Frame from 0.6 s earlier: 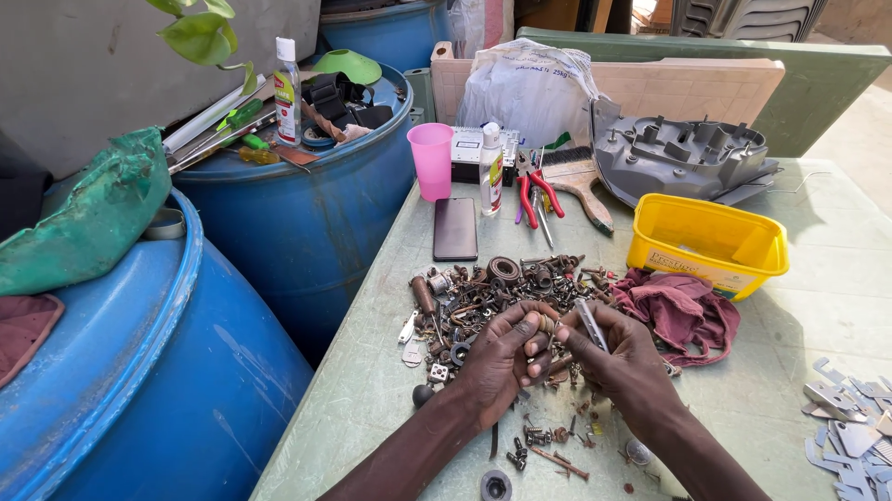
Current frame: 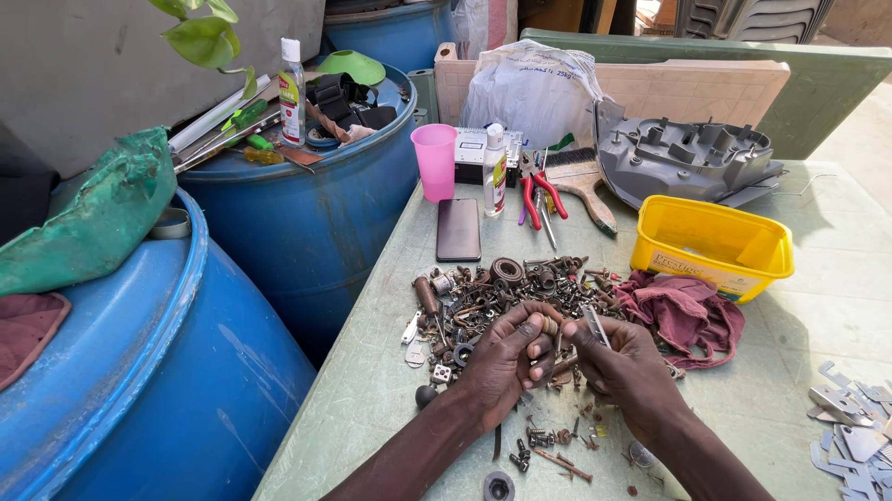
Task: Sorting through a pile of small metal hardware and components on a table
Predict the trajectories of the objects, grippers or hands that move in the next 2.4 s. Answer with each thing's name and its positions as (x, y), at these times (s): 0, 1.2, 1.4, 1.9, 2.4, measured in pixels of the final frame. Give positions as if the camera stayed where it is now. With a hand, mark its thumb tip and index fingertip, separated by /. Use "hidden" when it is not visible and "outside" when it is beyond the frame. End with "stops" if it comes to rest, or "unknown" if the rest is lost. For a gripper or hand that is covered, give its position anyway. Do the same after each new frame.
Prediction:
flat silver metal bar: (595, 324) (610, 321) (606, 324) (617, 320) (614, 321)
right hand: (563, 329)/(563, 338) (560, 334)/(570, 320) (562, 329)/(567, 335) (569, 325)/(571, 324) (565, 331)/(572, 326)

